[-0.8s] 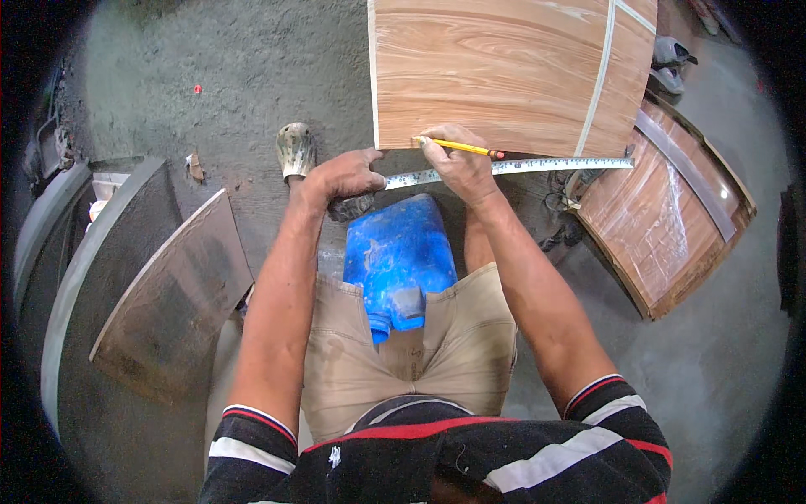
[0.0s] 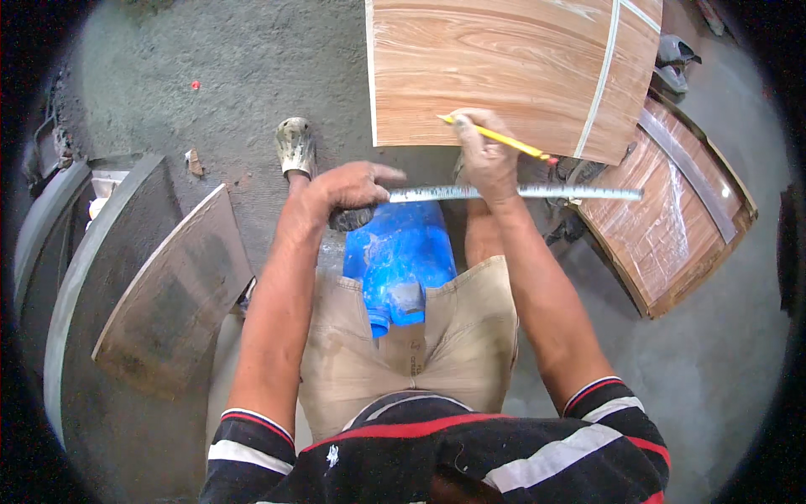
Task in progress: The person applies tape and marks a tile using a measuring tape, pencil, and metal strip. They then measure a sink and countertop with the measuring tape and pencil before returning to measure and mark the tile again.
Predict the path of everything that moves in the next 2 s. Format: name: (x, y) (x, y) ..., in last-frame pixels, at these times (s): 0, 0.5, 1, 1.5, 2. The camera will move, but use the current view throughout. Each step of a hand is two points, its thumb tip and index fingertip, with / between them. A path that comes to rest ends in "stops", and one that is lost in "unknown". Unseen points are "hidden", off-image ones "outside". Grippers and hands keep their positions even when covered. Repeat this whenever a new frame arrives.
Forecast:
yellow and black tape measure: (351, 217) (376, 305) (516, 266) (596, 40) (593, 38)
yellow pencil: (500, 139) (682, 243) (553, 254) (620, 42) (612, 28)
left hand: (391, 202)/(402, 182) (428, 276)/(406, 278) (517, 201)/(504, 216) (521, 104)/(491, 90) (388, 234)/(376, 227)
right hand: (466, 123)/(462, 121) (669, 225)/(662, 215) (559, 294)/(565, 254) (591, 53)/(600, 41) (600, 59)/(619, 48)

